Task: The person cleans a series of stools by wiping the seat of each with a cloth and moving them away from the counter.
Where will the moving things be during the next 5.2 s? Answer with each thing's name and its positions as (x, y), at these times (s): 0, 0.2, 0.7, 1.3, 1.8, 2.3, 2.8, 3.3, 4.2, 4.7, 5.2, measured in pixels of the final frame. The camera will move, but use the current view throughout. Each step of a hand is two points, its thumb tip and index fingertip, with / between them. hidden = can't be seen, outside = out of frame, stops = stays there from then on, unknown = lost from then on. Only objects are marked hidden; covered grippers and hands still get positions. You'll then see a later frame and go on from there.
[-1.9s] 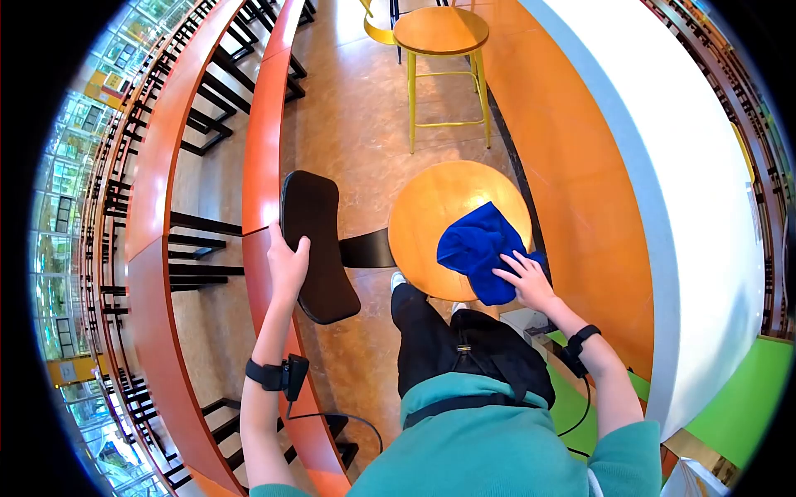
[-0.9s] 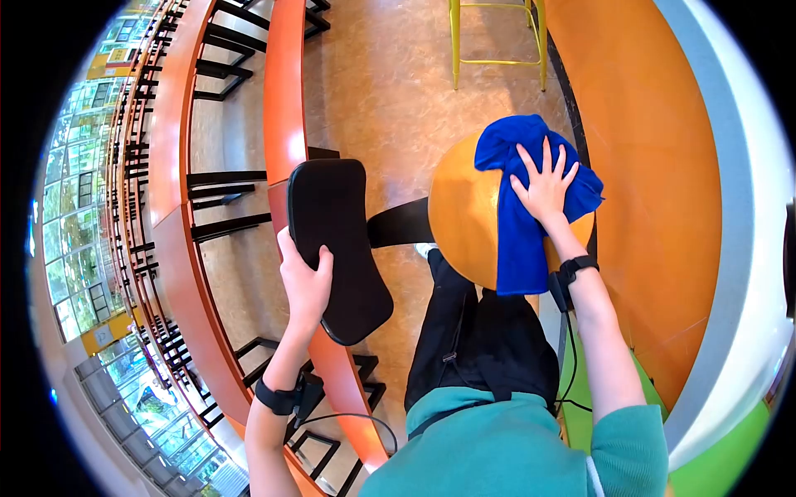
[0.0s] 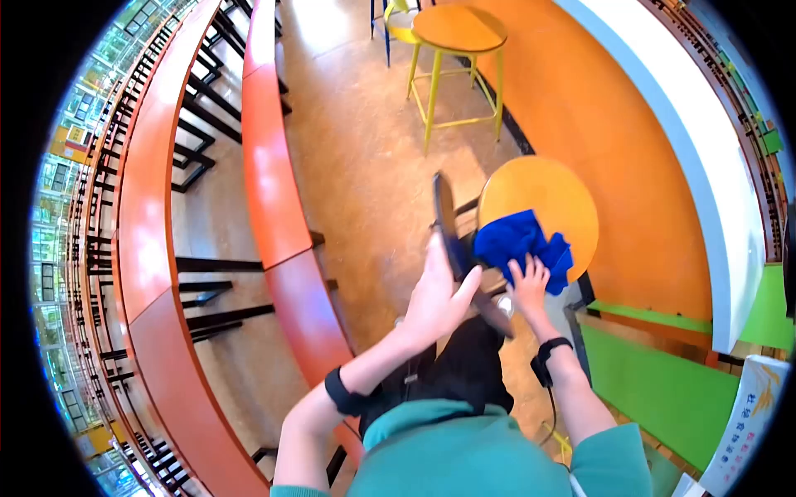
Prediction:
blue cloth: (522, 247) (519, 257) (519, 254) (481, 282) (381, 202) outside outside outside outside outside outside
black stool with wooden seat: (525, 230) (545, 228) stops
left hand: (469, 276)/(443, 241) (432, 325)/(419, 298) (332, 274)/(334, 258) (309, 127)/(321, 123) (287, 70)/(298, 67) outside outside outside outside outside outside
right hand: (509, 285)/(510, 262) (506, 278)/(512, 259) (505, 271)/(515, 259) (472, 291)/(480, 296) (394, 203)/(398, 194) outside outside outside outside outside outside

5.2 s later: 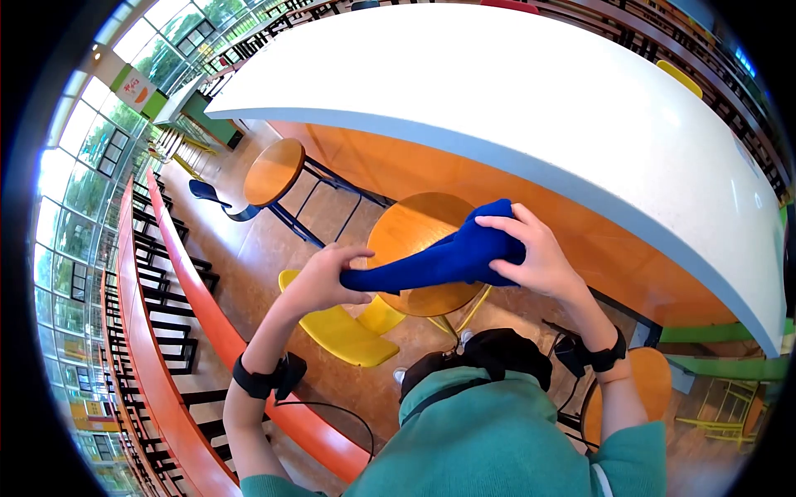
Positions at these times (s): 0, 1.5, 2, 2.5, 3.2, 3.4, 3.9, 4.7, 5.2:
blue cloth: (455, 256) (432, 259) (426, 262) (427, 260) (411, 239) (412, 255) (441, 254) (415, 224) (439, 295)
yellow stool with wooden seat: (419, 263) (419, 263) (419, 263) (422, 264) (424, 270) (425, 269) (428, 268) (431, 271) (436, 254)
left hand: (361, 293)/(370, 253) (338, 253)/(332, 253) (334, 282)/(334, 279) (332, 297)/(323, 284) (320, 293)/(320, 287) (318, 292)/(318, 286) (319, 294)/(318, 291) (319, 291)/(317, 290) (303, 302)/(296, 280)
right hand: (497, 261)/(482, 222) (493, 204)/(495, 203) (454, 243)/(455, 244) (441, 285)/(425, 269) (394, 265)/(383, 243) (402, 292)/(384, 274) (463, 260)/(446, 250) (399, 236)/(389, 226) (438, 329)/(432, 315)

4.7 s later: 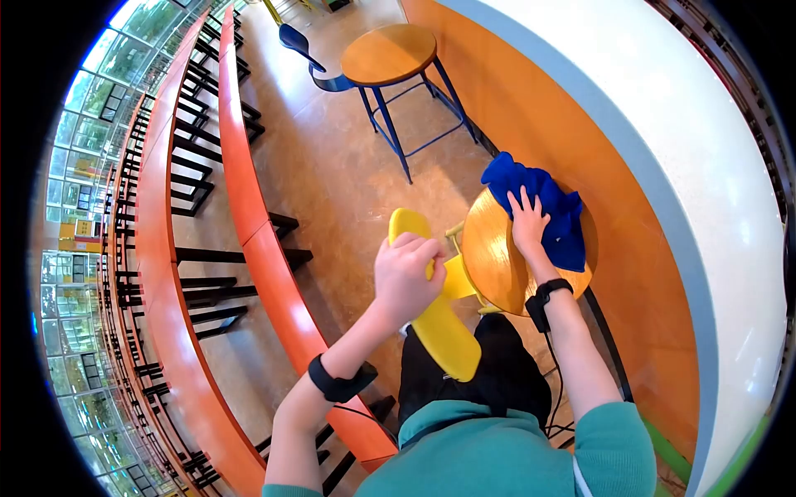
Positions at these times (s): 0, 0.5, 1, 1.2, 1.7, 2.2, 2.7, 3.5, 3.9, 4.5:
blue cloth: (537, 209) (527, 300) (455, 380) (428, 343) (385, 225) (378, 115) (370, 52) (412, 45) (395, 37) (402, 69)
yellow stool with wooden seat: (512, 252) (528, 244) (542, 249) stops
blue stool with wooden seat: (387, 68) (387, 68) (387, 68) (387, 68) (387, 68) (387, 68) (389, 70) (395, 79) stops
left hand: (436, 258)/(437, 258) (433, 287)/(446, 263) (289, 319)/(298, 312) (285, 315)/(291, 305) (270, 200)/(272, 193) (257, 48)/(261, 31) (292, 34)/(295, 34) stops
right hand: (514, 210)/(509, 192) (506, 330)/(508, 313) (457, 369)/(457, 363) (421, 344)/(428, 336) (394, 217)/(401, 212) (393, 104)/(402, 98) (360, 72)/(371, 60) (396, 58)/(404, 47) (373, 52)/(380, 39) (418, 81)/(409, 75)

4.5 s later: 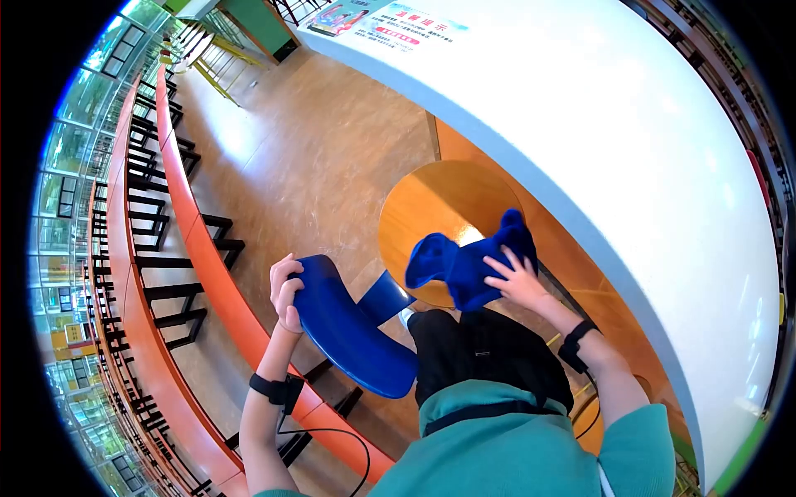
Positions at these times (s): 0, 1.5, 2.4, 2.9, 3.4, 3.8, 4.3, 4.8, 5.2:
blue cloth: (473, 262) (471, 383) (213, 219) (220, 151) (256, 152) (238, 115) (200, 91) (208, 79) (208, 83)
blue stool with wooden seat: (443, 245) (500, 227) stops
left hand: (296, 304)/(301, 286) (250, 392)/(248, 384) (178, 289)/(178, 282) (173, 224)/(175, 222) (173, 156)/(178, 154) (171, 162)/(174, 165) (167, 136)/(169, 137) (156, 72)/(152, 75) (164, 63)/(160, 62)
right hand: (502, 290)/(489, 282) (445, 379)/(447, 368) (217, 222)/(217, 210) (220, 145)/(224, 136) (252, 147)/(263, 141) (235, 114)/(243, 111) (200, 90)/(204, 87) (205, 82)/(210, 78) (205, 85)/(211, 83)

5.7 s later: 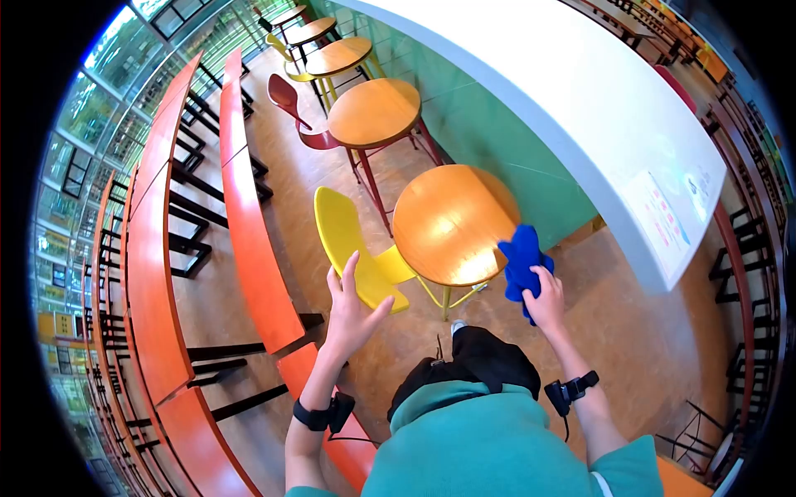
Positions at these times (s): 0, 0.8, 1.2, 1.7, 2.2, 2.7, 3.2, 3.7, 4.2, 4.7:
blue cloth: (525, 266) (484, 230) (470, 196) (416, 220) (473, 241) (472, 185) (411, 202) (426, 254) (440, 306) (398, 325)
left hand: (380, 298)/(356, 253) (362, 266)/(359, 248) (364, 263)/(358, 246) (363, 259)/(358, 245) (364, 255)/(358, 247) (363, 258)/(357, 244) (362, 257)/(354, 243) (361, 250)/(355, 241) (318, 261)/(316, 237) (244, 243)/(248, 231)
right hand: (527, 290)/(532, 269) (463, 241)/(461, 215) (445, 193)/(452, 174) (396, 246)/(389, 224) (493, 264)/(485, 243) (467, 184)/(474, 167) (415, 222)/(408, 197) (445, 292)/(435, 261) (444, 337)/(445, 315) (385, 328)/(393, 311)

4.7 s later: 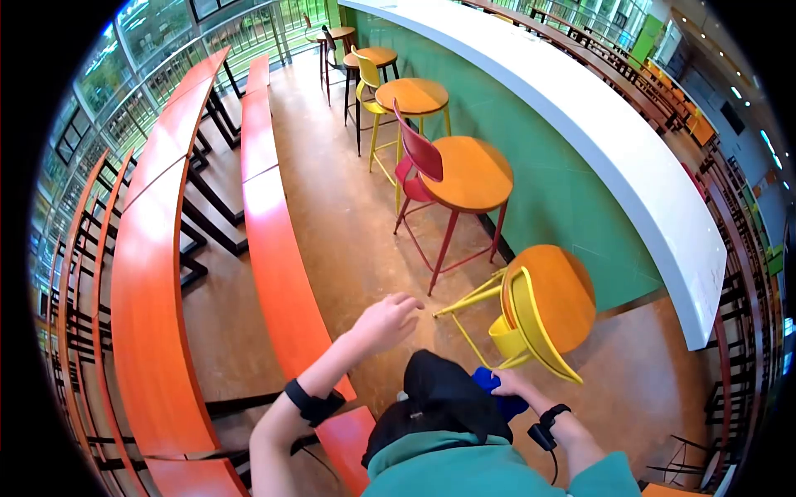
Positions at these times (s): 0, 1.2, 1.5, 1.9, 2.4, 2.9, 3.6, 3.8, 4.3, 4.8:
blue cloth: (500, 391) (446, 262) (477, 169) (475, 182) (475, 157) (448, 155) (489, 162) (471, 161) (475, 192) (476, 221)
red stool with wooden seat: (460, 181) (457, 172) (456, 170) (456, 158) (460, 154) (461, 149) (459, 141) (458, 138) (452, 127) (442, 114)
left hand: (415, 324)/(418, 309) (417, 134)/(409, 135) (416, 139)/(412, 135) (391, 133)/(404, 122) (400, 129)/(409, 131) (399, 131)/(405, 131) (399, 131)/(408, 130) (400, 130)/(409, 129) (400, 129)/(412, 125) (401, 125)/(406, 121)
right hand: (489, 395)/(491, 379) (451, 262)/(463, 258) (477, 176)/(492, 172) (449, 205)/(475, 184) (458, 164)/(478, 141) (434, 173)/(439, 151) (480, 176)/(486, 151) (454, 180)/(455, 154) (480, 222)/(473, 202) (458, 246)/(469, 225)

